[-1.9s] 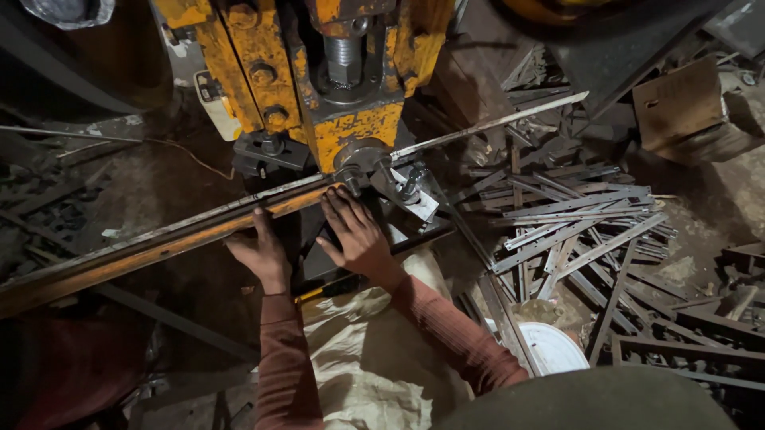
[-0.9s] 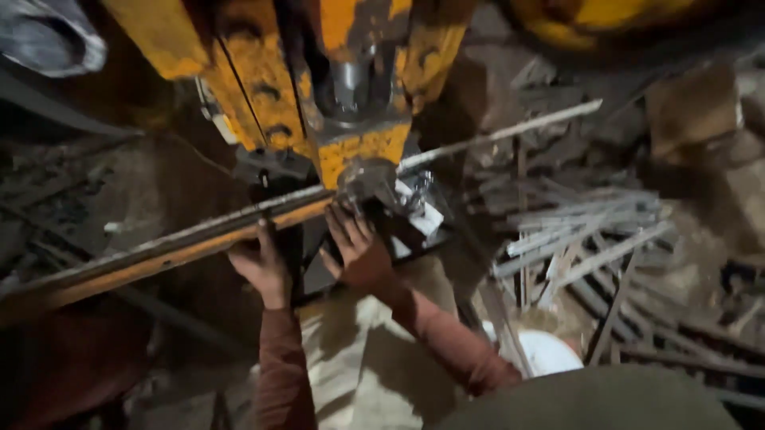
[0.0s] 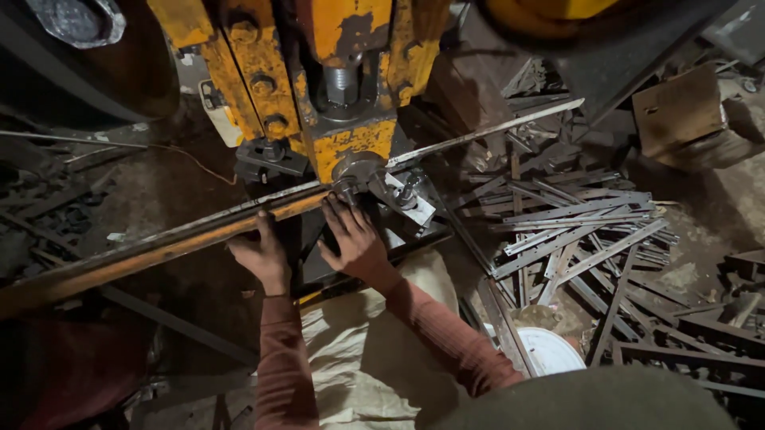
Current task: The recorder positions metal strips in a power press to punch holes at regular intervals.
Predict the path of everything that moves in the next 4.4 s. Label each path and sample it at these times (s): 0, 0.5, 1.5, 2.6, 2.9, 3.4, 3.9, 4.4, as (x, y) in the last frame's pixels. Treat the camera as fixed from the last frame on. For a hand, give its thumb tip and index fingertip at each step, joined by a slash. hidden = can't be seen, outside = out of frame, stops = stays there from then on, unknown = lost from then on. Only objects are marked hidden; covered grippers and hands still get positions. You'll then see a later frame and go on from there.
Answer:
orange-painted metal angle bar: (174, 248) (175, 245) (209, 237) (215, 234) stops
left hand: (260, 212)/(248, 217) (260, 211)/(249, 213) (252, 225)/(251, 215) (255, 220)/(263, 212) (253, 221)/(258, 213) (253, 221)/(256, 212) (251, 223)/(250, 211) (252, 219)/(266, 229)
right hand: (321, 241)/(326, 200) (320, 242)/(327, 201) (358, 215)/(370, 186) (366, 216)/(372, 182) (367, 213)/(372, 182) (370, 214)/(370, 183) (370, 214)/(369, 183) (370, 208)/(365, 177)

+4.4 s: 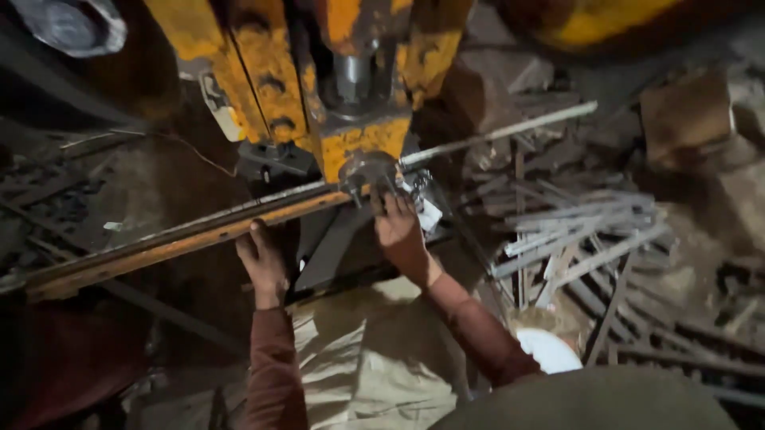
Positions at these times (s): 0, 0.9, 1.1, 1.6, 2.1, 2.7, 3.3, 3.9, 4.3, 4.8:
orange-painted metal angle bar: (215, 233) (214, 235) (215, 232) (243, 220) (297, 209) (307, 206) (306, 205) (307, 204) (305, 207) (302, 210)
left hand: (256, 221)/(269, 232) (255, 216)/(271, 227) (256, 213)/(272, 227) (287, 213)/(294, 216) (236, 228)/(234, 222) (242, 224)/(248, 241) (240, 223)/(249, 244) (237, 219)/(245, 246) (233, 223)/(249, 244) (234, 222)/(244, 248)
right hand: (376, 217)/(374, 186) (380, 220)/(377, 187) (379, 218)/(377, 187) (427, 180)/(440, 169) (453, 161)/(455, 153) (461, 156)/(458, 154) stops

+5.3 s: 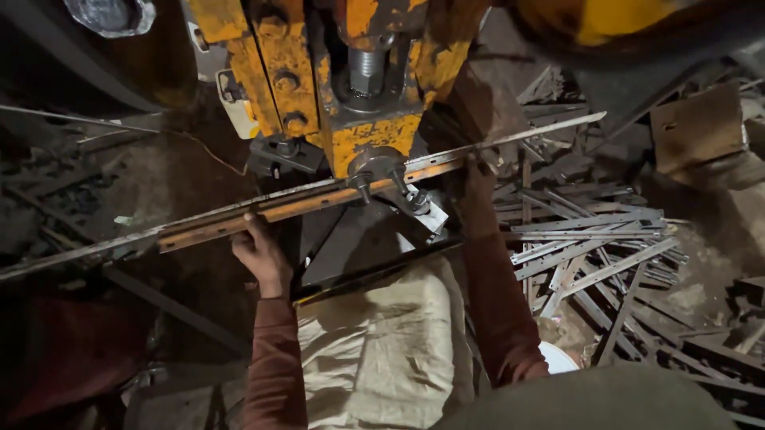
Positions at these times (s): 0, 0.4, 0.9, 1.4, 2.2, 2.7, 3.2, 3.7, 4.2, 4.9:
orange-painted metal angle bar: (314, 201) (320, 200) (320, 197) (382, 177) (410, 171) (410, 171) (410, 173) (411, 173) (412, 173) (412, 163)
left hand: (248, 215)/(264, 232) (249, 214)/(268, 223) (249, 211)/(268, 220) (251, 216)/(237, 208) (286, 204)/(277, 202) (284, 204)/(286, 204) (289, 207)/(288, 208) (291, 207)/(291, 209) (291, 208)/(291, 213) (287, 206)/(284, 213)
right hand: (470, 153)/(462, 150) (472, 151)/(467, 147) (470, 148)/(464, 144) (483, 141)/(480, 138) (498, 140)/(503, 133) (495, 138)/(499, 133) (460, 151)/(464, 150) (462, 150)/(468, 143) (462, 150)/(463, 134) (463, 149)/(469, 145)

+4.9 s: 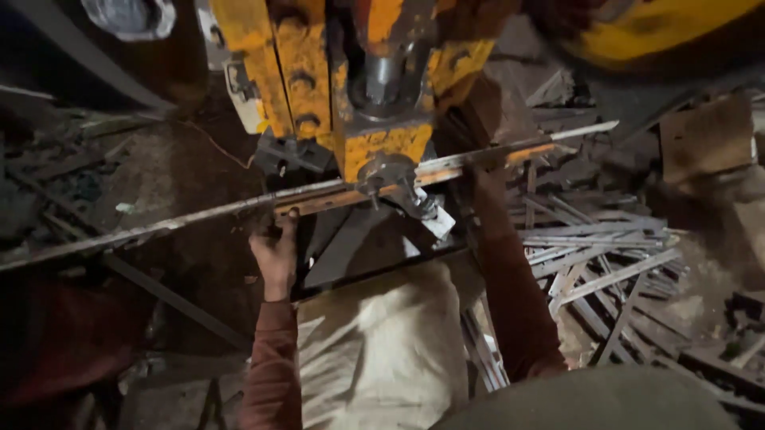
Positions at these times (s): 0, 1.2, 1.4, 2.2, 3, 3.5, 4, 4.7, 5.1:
orange-painted metal angle bar: (417, 177) (416, 186) (416, 189) (489, 167) (488, 168) (486, 164) (492, 156) stops
left hand: (292, 215)/(289, 222) (297, 217)/(272, 210) (298, 215)/(273, 208) (384, 232)/(374, 201) (383, 230)/(374, 198) (382, 227)/(375, 197) (383, 225)/(374, 193) (382, 228)/(374, 206) (382, 229)/(374, 202)
right hand: (468, 165)/(474, 161) (467, 166)/(477, 163) (452, 170)/(450, 172) (511, 159)/(510, 159) (510, 157)/(514, 156) (508, 153)/(513, 152) (515, 148)/(517, 151) stops

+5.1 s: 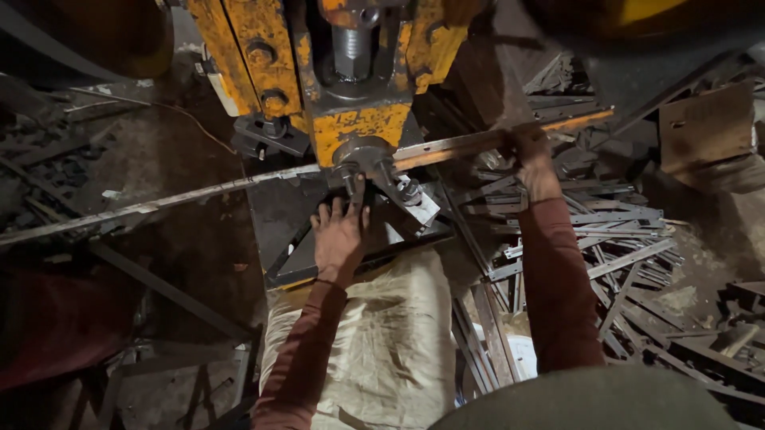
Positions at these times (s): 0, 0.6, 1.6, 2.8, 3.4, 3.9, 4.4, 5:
orange-painted metal angle bar: (484, 142) (516, 132) (258, 371) hidden hidden hidden hidden hidden
dark gray metal angle bar: hidden hidden hidden hidden (541, 380) (532, 386) (544, 390) (284, 317)
left hand: (365, 212)/(358, 183) (361, 215)/(346, 205) outside outside (372, 354)/(369, 349) unknown
right hand: (508, 130)/(512, 135) (567, 110)/(560, 114) (295, 408)/(279, 376) (506, 318)/(518, 307) (529, 393)/(531, 384) (514, 405)/(527, 395) (544, 398)/(552, 390) (423, 296)/(418, 279)

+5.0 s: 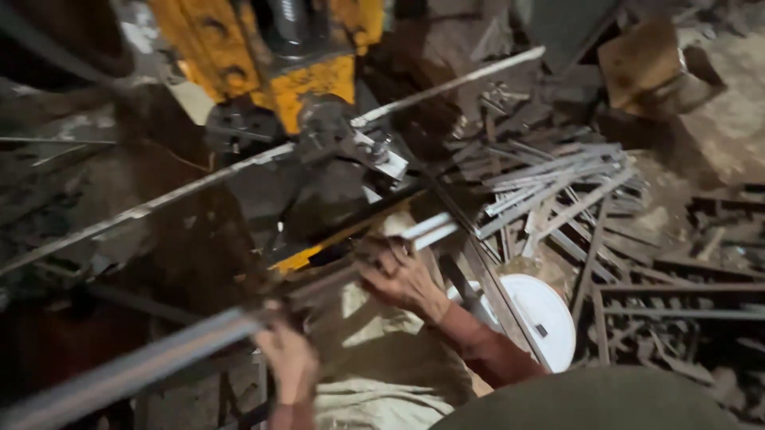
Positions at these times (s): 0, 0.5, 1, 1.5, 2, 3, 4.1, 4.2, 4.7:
dark gray metal angle bar: (233, 326) (136, 275) (142, 255) (149, 249) (151, 250) (142, 248) (174, 240) stops
left hand: (281, 302)/(281, 298) (154, 267)/(139, 263) (157, 249)/(158, 250) (154, 246)/(156, 247) (157, 245)/(158, 247) (154, 246)/(151, 246) (193, 231)/(199, 234) (204, 224)/(209, 227) (200, 233)/(191, 232)
right hand: (366, 276)/(353, 260) (291, 227)/(280, 202) (285, 229)/(286, 196) (287, 226)/(287, 196) (290, 225)/(288, 194) (288, 222)/(285, 192) (313, 214)/(321, 184) (319, 209)/(328, 180) (322, 208)/(326, 177)

